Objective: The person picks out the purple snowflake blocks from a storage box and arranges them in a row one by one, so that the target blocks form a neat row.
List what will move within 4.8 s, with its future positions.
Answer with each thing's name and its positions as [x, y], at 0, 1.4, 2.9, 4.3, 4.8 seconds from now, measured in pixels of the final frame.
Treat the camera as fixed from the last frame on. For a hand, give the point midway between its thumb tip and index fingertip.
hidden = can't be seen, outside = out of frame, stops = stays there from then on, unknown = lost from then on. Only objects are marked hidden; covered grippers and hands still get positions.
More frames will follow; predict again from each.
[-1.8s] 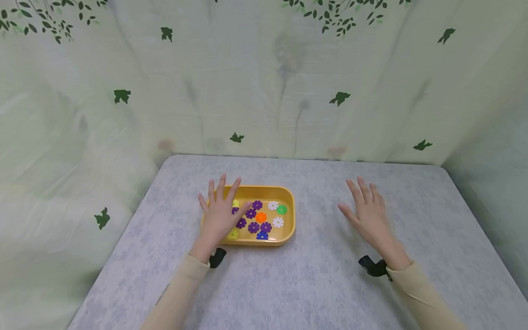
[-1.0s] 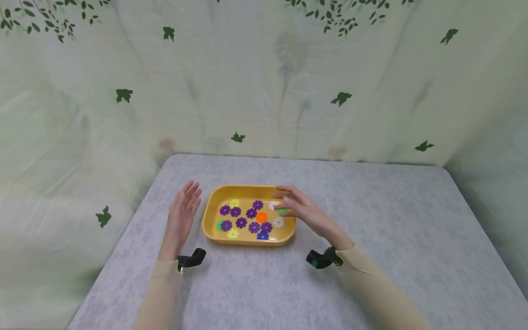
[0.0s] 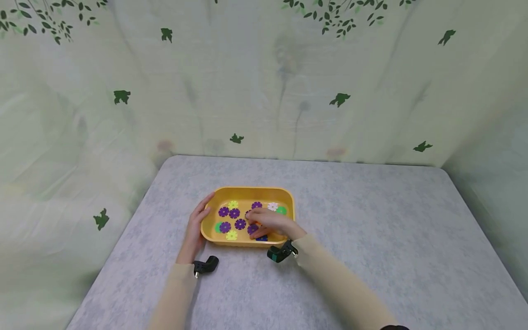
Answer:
purple snowflake block: [252, 228] [286, 208] [305, 223] stops
right hand: [239, 217] [279, 203] [281, 201] [252, 221] [253, 223]

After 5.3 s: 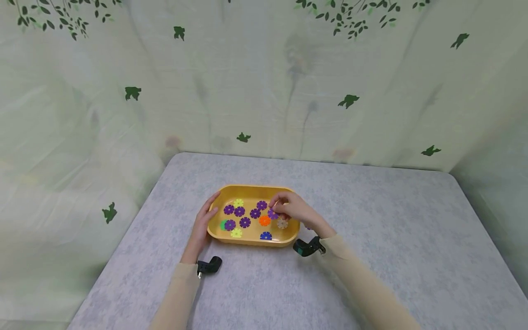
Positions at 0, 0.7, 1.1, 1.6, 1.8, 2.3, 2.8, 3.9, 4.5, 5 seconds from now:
purple snowflake block: [273, 214] [326, 217] [326, 226] stops
purple snowflake block: [262, 205] [262, 205] [262, 205] [262, 205] [262, 205] [262, 205] [262, 205] [264, 211] [269, 203] [308, 205]
right hand: [264, 208] [320, 213] [321, 221] [314, 212] [303, 202] [267, 194] [254, 199] [254, 212] [261, 200] [301, 199]

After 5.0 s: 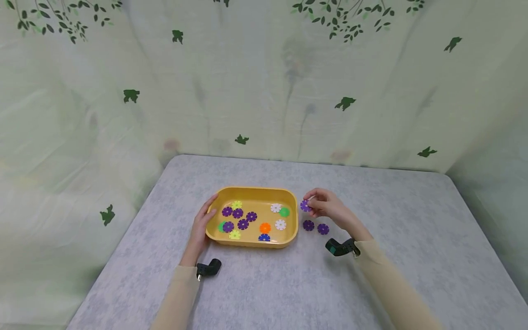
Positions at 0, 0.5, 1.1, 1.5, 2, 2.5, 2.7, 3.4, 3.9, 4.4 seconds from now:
purple snowflake block: [305, 206] [338, 223] [341, 231] stops
purple snowflake block: [252, 216] [252, 216] [252, 216] [252, 216] [252, 216] [252, 216] [252, 216] [252, 215] [255, 211] [275, 203]
right hand: [299, 201] [331, 219] [333, 223] [315, 205] [265, 199] [244, 202] [243, 205] [242, 211] [245, 208] [266, 200]

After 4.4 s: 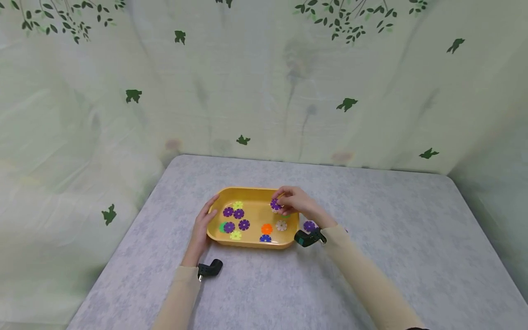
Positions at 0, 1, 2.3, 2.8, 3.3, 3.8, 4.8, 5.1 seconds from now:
purple snowflake block: [276, 204] [359, 224] hidden [358, 235] stops
purple snowflake block: [244, 225] [244, 225] [244, 225] [244, 225] [244, 225] [244, 224] [255, 212] [268, 206]
right hand: [267, 200] [349, 220] [302, 199] [255, 202] [238, 211] [233, 219] [246, 208] [259, 202]

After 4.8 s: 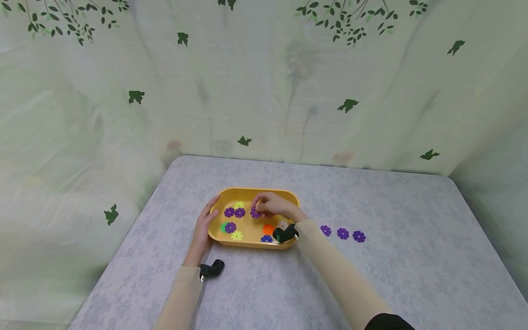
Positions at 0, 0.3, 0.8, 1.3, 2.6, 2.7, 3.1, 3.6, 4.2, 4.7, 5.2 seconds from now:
purple snowflake block: [256, 213] [269, 206] [314, 206] [360, 224] [377, 239] stops
purple snowflake block: [239, 213] [239, 213] [239, 213] [239, 213] [239, 213] [239, 213] [239, 213] [239, 213] [239, 213] [243, 214] [252, 211]
right hand: [247, 209] [260, 202] [307, 202] [353, 219] [333, 205] [320, 202] [275, 197] [243, 201] [232, 206] [233, 212] [243, 208]

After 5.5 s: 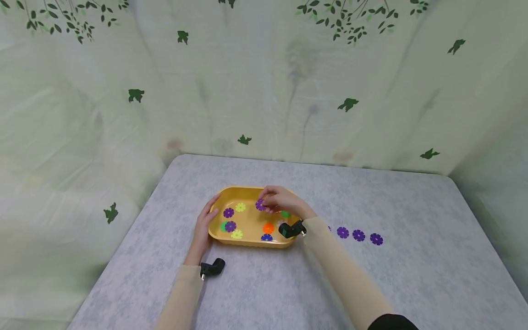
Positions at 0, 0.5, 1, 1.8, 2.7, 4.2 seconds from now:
purple snowflake block: [261, 204] [288, 201] [326, 206] [392, 234] [393, 241] [393, 241]
right hand: [254, 201] [281, 198] [319, 201] [385, 228] [372, 217] [240, 207]

